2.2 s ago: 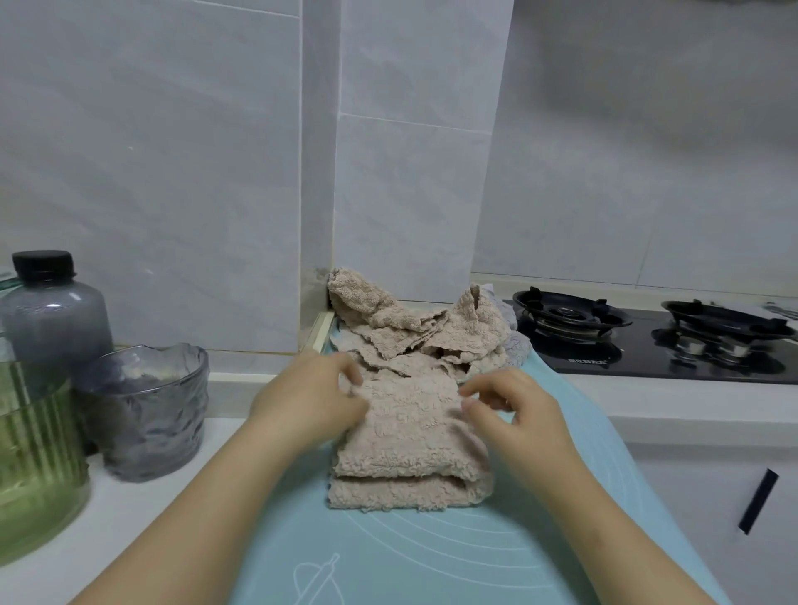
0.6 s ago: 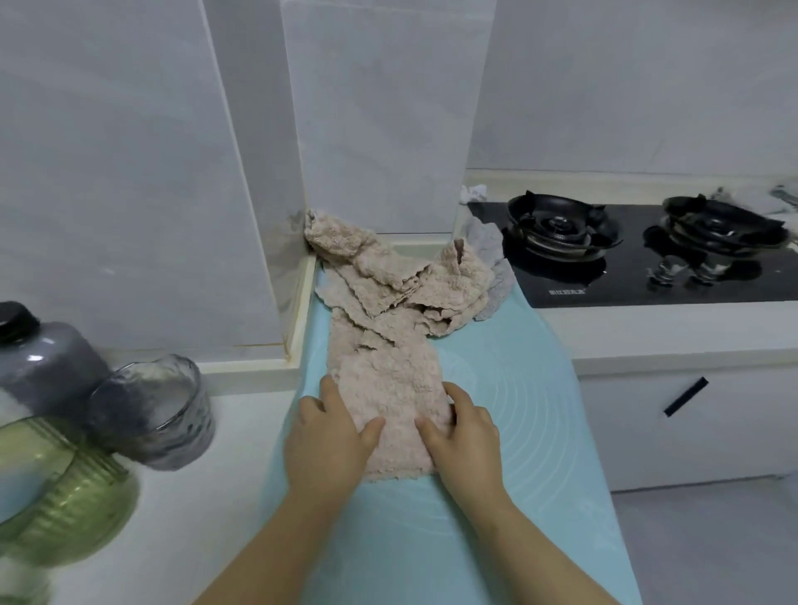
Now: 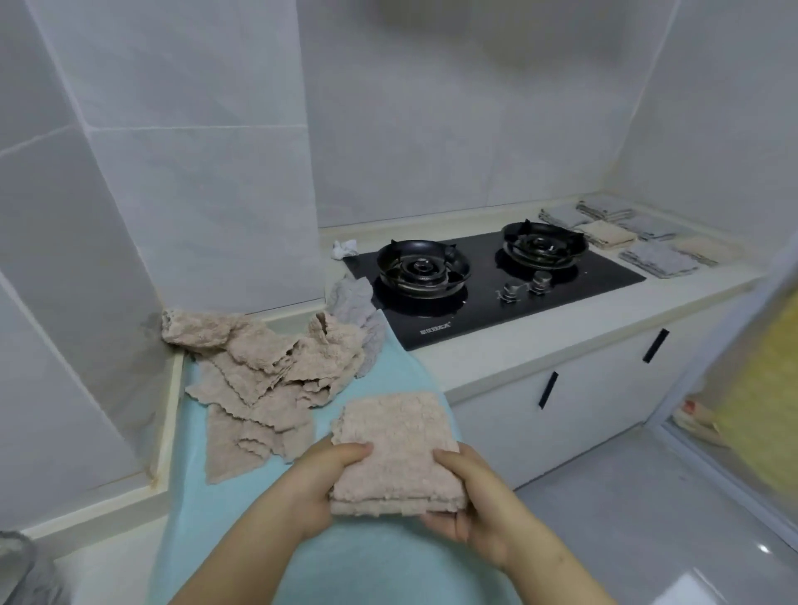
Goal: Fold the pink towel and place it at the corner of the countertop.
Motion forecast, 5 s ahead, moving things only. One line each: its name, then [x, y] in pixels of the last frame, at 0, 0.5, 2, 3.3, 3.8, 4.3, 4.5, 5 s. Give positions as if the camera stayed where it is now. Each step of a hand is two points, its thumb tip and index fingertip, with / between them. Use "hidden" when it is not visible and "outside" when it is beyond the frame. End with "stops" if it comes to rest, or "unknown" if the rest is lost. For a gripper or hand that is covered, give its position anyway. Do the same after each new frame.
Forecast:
pink towel: [395, 453] [637, 346] [664, 206] [653, 222] [671, 212] hidden hidden hidden
left hand: [375, 450]/[379, 438] [598, 351]/[610, 326] [648, 216]/[641, 208] [647, 232]/[626, 224] [638, 213]/[629, 211] [622, 271]/[619, 263] [638, 327]/[627, 320] [533, 418]/[522, 405]
right hand: [428, 458]/[421, 451] [657, 358]/[651, 332] [669, 216]/[662, 207] [651, 225]/[643, 218] [643, 217]/[632, 213] [618, 263]/[604, 263] [630, 316]/[614, 319] [508, 394]/[492, 403]

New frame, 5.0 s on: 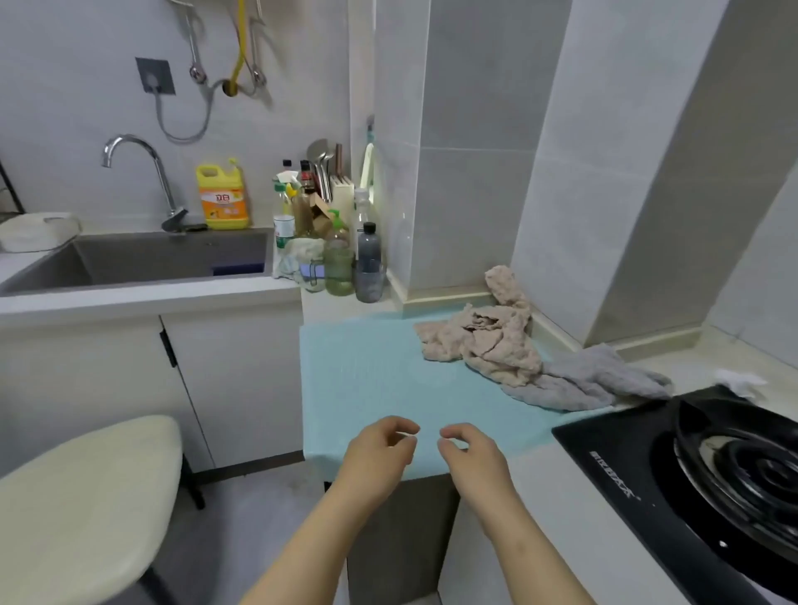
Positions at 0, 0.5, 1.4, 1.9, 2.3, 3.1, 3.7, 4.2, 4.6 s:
pink towel: [480, 324] [480, 324] [467, 334] [466, 334] [477, 332] [465, 330] [456, 280] [457, 288] [444, 379]
pink towel: [509, 355] [509, 355] [509, 355] [509, 355] [509, 355] [460, 362] [467, 360] [459, 352] [459, 352]
left hand: [409, 436]/[422, 428] [394, 327]/[401, 325] [415, 340]/[436, 337] [415, 343]/[426, 342] [425, 336]/[426, 336] [412, 313]/[429, 281] [400, 269]/[413, 264] [395, 268]/[389, 261] [413, 326]/[425, 323]
right hand: [445, 437]/[439, 426] [433, 339]/[453, 325] [421, 356]/[417, 351] [417, 352]/[414, 350] [428, 352]/[438, 356] [427, 308]/[430, 298] [432, 341]/[460, 321] [435, 327]/[431, 322] [412, 305]/[421, 299]

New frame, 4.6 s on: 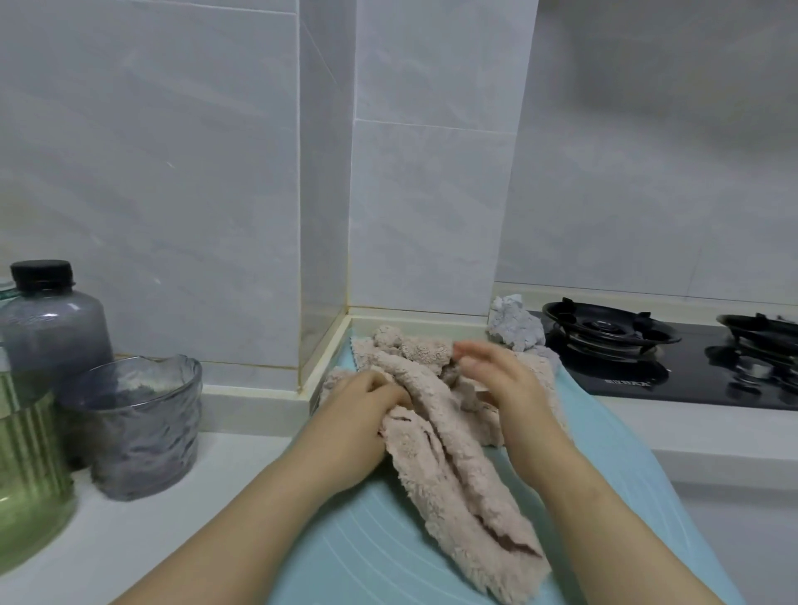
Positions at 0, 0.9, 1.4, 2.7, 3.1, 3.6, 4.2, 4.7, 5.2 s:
pink towel: [443, 462] [421, 465] [442, 448] [438, 450] [441, 464] [439, 455] [437, 494] outside outside
left hand: [396, 414]/[416, 391] [354, 395]/[359, 412] [379, 425]/[382, 379] [346, 399]/[360, 372] [393, 538]/[402, 487] [326, 514]/[352, 507] [288, 524]/[318, 508] outside outside
right hand: [450, 354]/[448, 337] [434, 384]/[420, 397] [495, 394]/[510, 363] [522, 461]/[503, 454] [526, 462]/[524, 469] [545, 536]/[525, 534] [585, 594]/[542, 550] outside unknown

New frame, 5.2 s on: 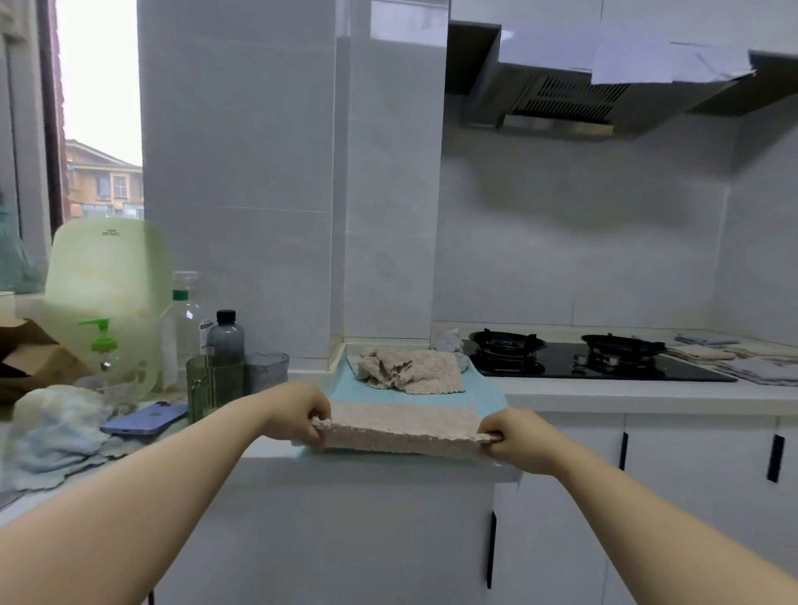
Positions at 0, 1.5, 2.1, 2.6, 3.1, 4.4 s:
pink towel: [403, 427] [401, 414] [403, 419] [404, 415] [404, 418] [407, 409]
left hand: [324, 440]/[324, 434] [348, 382]/[351, 386] [357, 393]/[352, 391] [349, 372]/[352, 377] [349, 386]/[350, 393] [397, 405]/[396, 392]
right hand: [482, 444]/[496, 452] [466, 393]/[449, 392] [464, 386]/[460, 391] [466, 394]/[457, 395] [466, 388]/[464, 388] [458, 405]/[471, 390]

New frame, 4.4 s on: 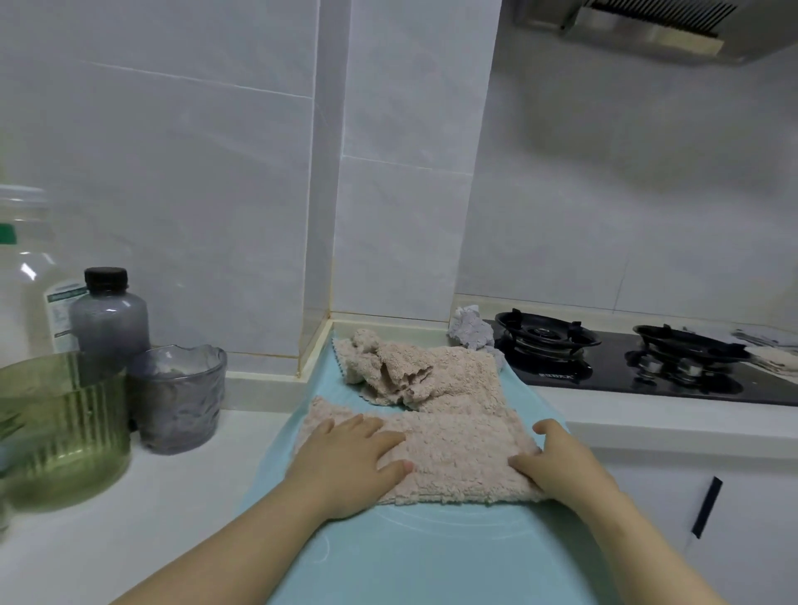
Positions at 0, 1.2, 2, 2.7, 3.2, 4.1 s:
pink towel: [424, 457] [353, 445] [359, 449] [359, 432] [370, 434] outside
left hand: [410, 456]/[407, 423] [330, 430]/[323, 431] [349, 436]/[349, 409] [326, 459]/[318, 446] [342, 447]/[311, 450] outside
right hand: [513, 458]/[529, 428] [390, 432]/[384, 415] [380, 431]/[373, 424] [383, 436]/[406, 406] [386, 452]/[395, 452] outside

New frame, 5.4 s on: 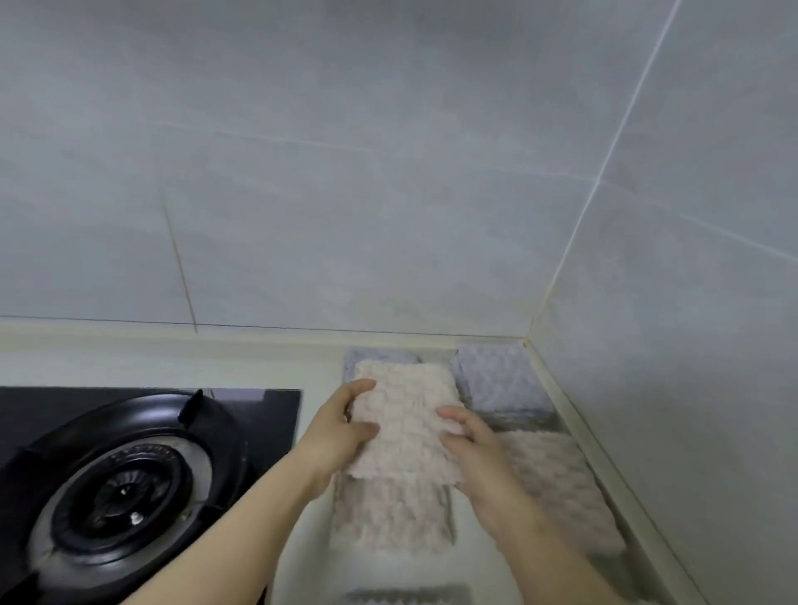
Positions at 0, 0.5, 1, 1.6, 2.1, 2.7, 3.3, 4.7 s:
pink towel: [403, 422] [390, 372] [386, 380] [387, 380] [397, 383] hidden hidden hidden
left hand: [373, 422]/[378, 383] [359, 378]/[361, 352] [374, 378]/[368, 354] [374, 379]/[368, 356] [304, 420]/[302, 376] unknown
right hand: [443, 428]/[433, 409] [417, 385]/[407, 369] [393, 370]/[395, 349] [395, 372]/[395, 350] [352, 419]/[339, 387] unknown

